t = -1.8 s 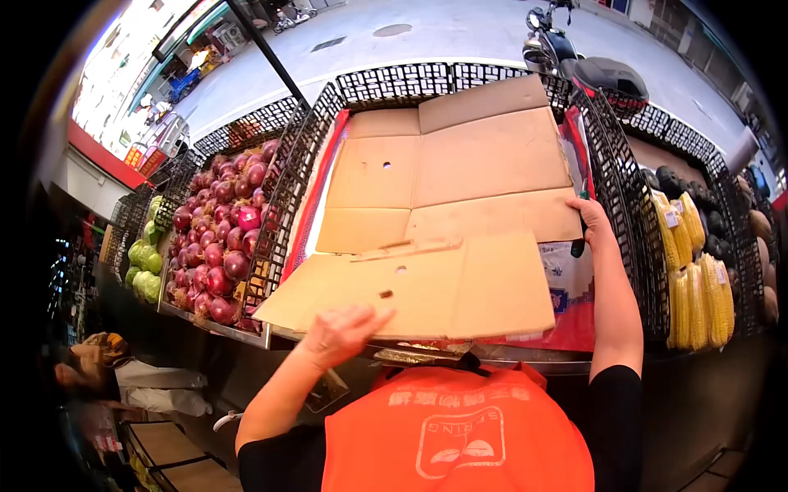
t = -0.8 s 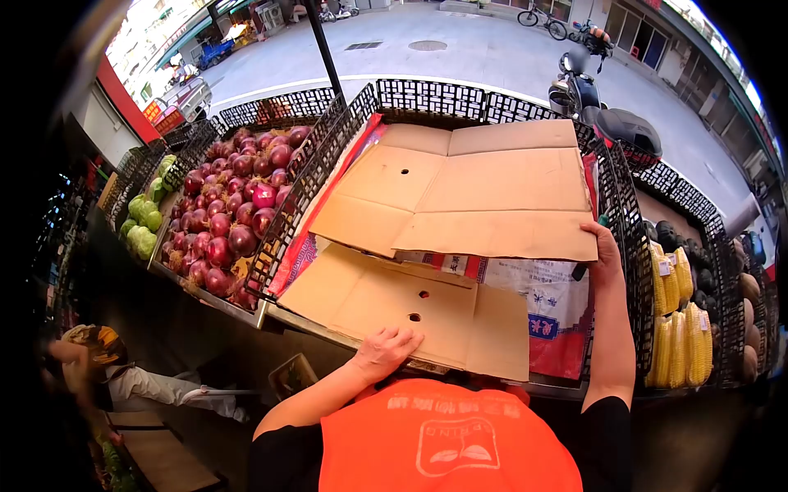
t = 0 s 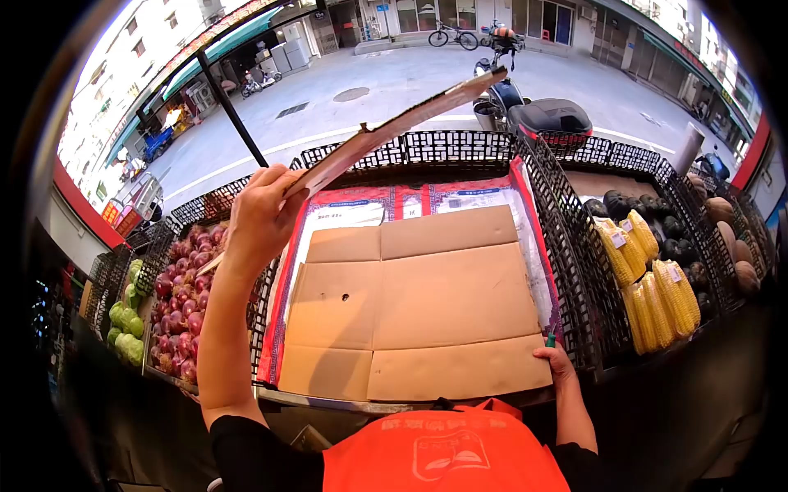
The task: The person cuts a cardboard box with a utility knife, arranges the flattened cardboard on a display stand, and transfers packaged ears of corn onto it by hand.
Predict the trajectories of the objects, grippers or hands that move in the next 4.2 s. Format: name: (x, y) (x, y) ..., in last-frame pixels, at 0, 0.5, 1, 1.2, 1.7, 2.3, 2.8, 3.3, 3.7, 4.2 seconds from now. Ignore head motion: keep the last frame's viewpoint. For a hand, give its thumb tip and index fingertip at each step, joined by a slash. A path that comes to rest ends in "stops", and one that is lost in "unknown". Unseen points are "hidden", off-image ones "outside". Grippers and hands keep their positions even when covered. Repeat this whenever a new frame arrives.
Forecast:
small cardboard piece with two holes: (357, 148) (394, 190) (399, 200) stops
green utility knife: (550, 341) (541, 346) (541, 349) (562, 336) (602, 342) (527, 338) (532, 342) (497, 395) (503, 411) (510, 418)
left hand: (304, 189)/(306, 176) (383, 225)/(391, 197) (298, 330)/(282, 317) (295, 327)/(286, 327) (250, 301)/(246, 310) (295, 340)/(288, 331) (301, 342)/(289, 327) (394, 389)/(393, 380) (392, 382)/(392, 378) (386, 382)/(386, 380)
right hand: (536, 351)/(530, 341) (524, 358)/(526, 345) (525, 359)/(520, 350) (543, 349)/(534, 338) (584, 358)/(575, 344) (529, 350)/(536, 345) (528, 352)/(542, 350) (498, 408)/(488, 403) (504, 442)/(493, 418) (517, 446)/(503, 427)

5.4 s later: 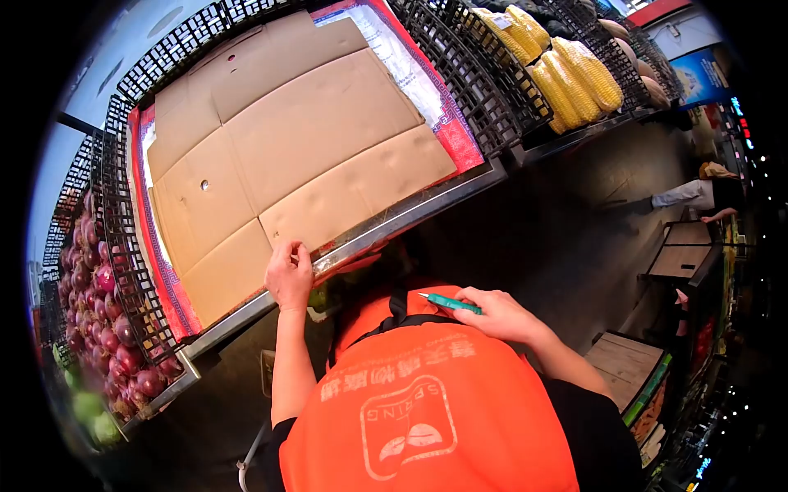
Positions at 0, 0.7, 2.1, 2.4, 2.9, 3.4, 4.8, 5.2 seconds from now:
left hand: (300, 246)/(299, 246) (300, 251)/(300, 251) (346, 186)/(345, 185) (425, 138)/(425, 135) (504, 220)/(497, 214) (488, 237)/(485, 233) (465, 261)/(462, 258) (455, 277)/(452, 278)
right hand: (461, 310)/(459, 300) (449, 310)/(457, 298) (485, 272)/(478, 265) (485, 246)/(484, 239) (510, 234)/(501, 229) (487, 260)/(485, 254) (482, 289)/(483, 284) (488, 285)/(486, 281)

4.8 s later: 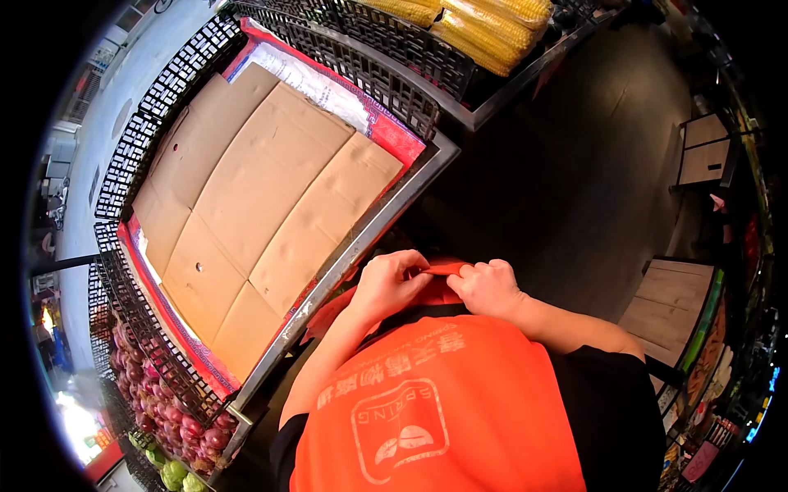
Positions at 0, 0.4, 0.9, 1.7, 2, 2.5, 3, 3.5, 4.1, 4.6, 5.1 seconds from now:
wrapped corn pack: (499, 10) (499, 10) (499, 10) (359, 43) (267, 173) (238, 297) (227, 308) (217, 309) (222, 307) stops
wrapped corn pack: (488, 30) (488, 30) (488, 30) (492, 10) (486, 12) outside (202, 274) (206, 277) (201, 269) stops
wrapped corn pack: outside outside outside outside outside outside outside outside outside (384, 8) (217, 65)
left hand: (423, 270)/(421, 266) (425, 284)/(428, 282) (396, 135)/(410, 132) (342, 38)/(379, 42) (259, 173)/(273, 168) (230, 290)/(240, 287) (227, 302)/(234, 306) (224, 313)/(229, 304) (231, 309)/(249, 314) (244, 270)/(249, 278) (261, 304)/(264, 310)
right hand: (461, 287)/(461, 282) (475, 275)/(473, 271) (565, 14)/(571, 9) outside (503, 8)/(496, 8) outside (194, 275)/(193, 259) (200, 275)/(192, 261) outside (403, 12)/outside (227, 67)/(206, 38)

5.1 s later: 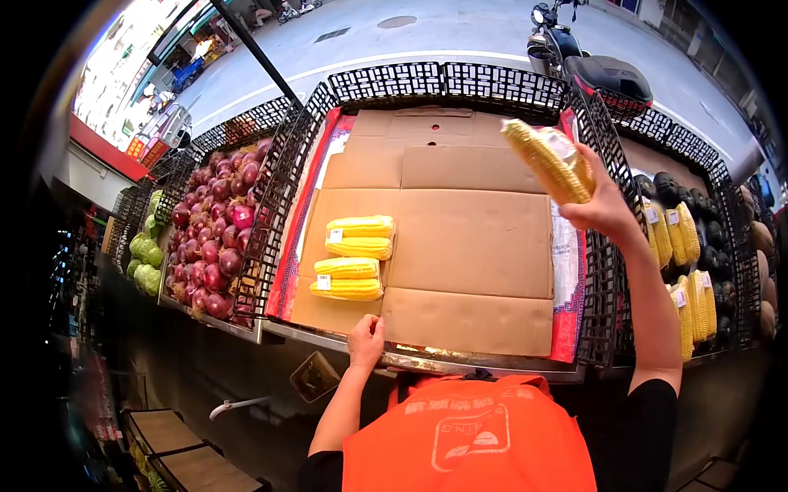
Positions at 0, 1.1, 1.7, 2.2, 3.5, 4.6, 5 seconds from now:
wrapped corn pack: (550, 162) (360, 199) stops
wrapped corn pack: (681, 317) (681, 317) (675, 321) (702, 288) (369, 165) stops
wrapped corn pack: (658, 234) (658, 234) (658, 234) (658, 234) (669, 211) (468, 281) (452, 279)
left hand: (382, 319)/(378, 324) (383, 321)/(380, 326) (397, 313)/(391, 323) (580, 323)/(578, 291) (365, 154)/(359, 164) (455, 275)/(451, 253) (446, 274)/(441, 251)
right hand: (569, 208)/(575, 147) (606, 171)/(606, 151) (657, 342)/(696, 309) (685, 323)/(719, 272) (669, 218)/(683, 213) (486, 277)/(486, 246) (685, 316)/(714, 297)

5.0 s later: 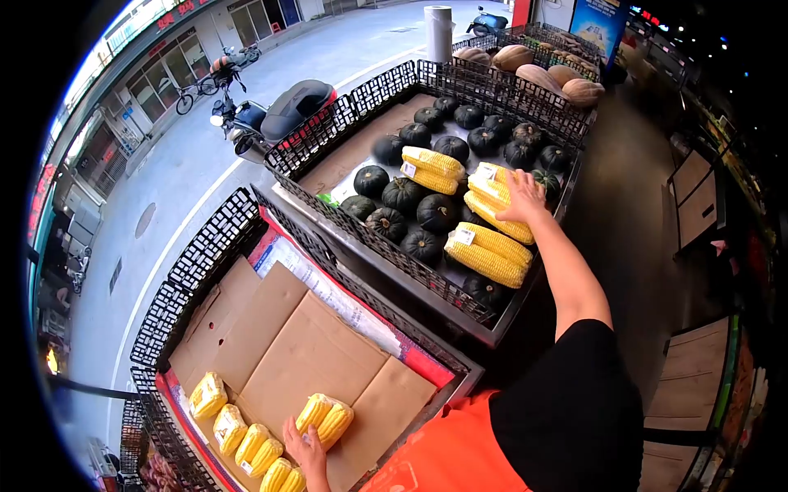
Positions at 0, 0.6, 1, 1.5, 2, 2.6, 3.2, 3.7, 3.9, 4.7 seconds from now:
wrapped corn pack: (500, 188) (502, 192) (451, 171) (269, 388) (283, 398) stops
wrapped corn pack: (489, 253) (489, 253) (489, 253) (489, 253) (485, 254) (481, 255) (377, 210) (250, 368) (254, 375) (256, 373)
left hand: (311, 429)/(291, 419) (318, 437)/(295, 427) (340, 440)/(302, 422) (342, 439)/(303, 423) (335, 440)/(298, 424) (327, 426)/(299, 411) (311, 442)/(291, 433) (332, 436)/(304, 425) stops
right hand: (500, 218)/(507, 170) (506, 215)/(507, 167) (447, 193)/(456, 143) (294, 396)/(252, 382) (258, 327)/(239, 308) (480, 278)/(492, 225) (375, 244)/(363, 169) (262, 385)/(230, 372) (253, 380)/(236, 368) (498, 238)/(515, 191)

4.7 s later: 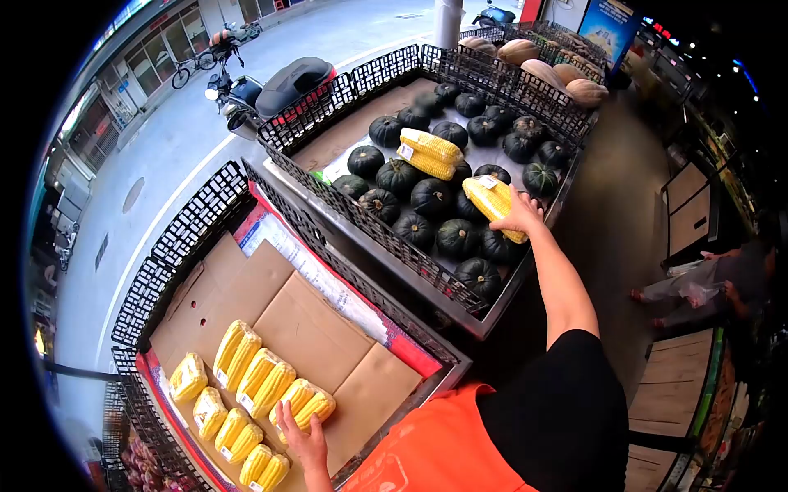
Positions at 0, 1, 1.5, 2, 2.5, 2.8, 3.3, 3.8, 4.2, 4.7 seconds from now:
wrapped corn pack: (495, 205) (205, 308) (211, 328) stops
wrapped corn pack: (430, 154) (430, 154) (430, 154) (427, 153) (420, 145) (364, 153) (293, 443) (293, 452) (295, 427) (304, 420)
left hand: (312, 418)/(287, 403) (315, 428)/(290, 417) (302, 425)/(279, 413) (302, 418)/(281, 405) (310, 431)/(293, 419) (308, 425)/(291, 413) (283, 462)/(286, 439) (280, 471)/(279, 455) (266, 454)/(266, 441) (201, 410)/(198, 415)
right hand: (493, 228)/(513, 182) (228, 320)/(188, 290) (230, 331)/(210, 319) (427, 156)/(442, 134) (428, 144)/(438, 141) (393, 139)/(382, 144) (301, 455)/(276, 430) (308, 466)/(284, 438) (301, 440)/(297, 419) (306, 431)/(304, 411)

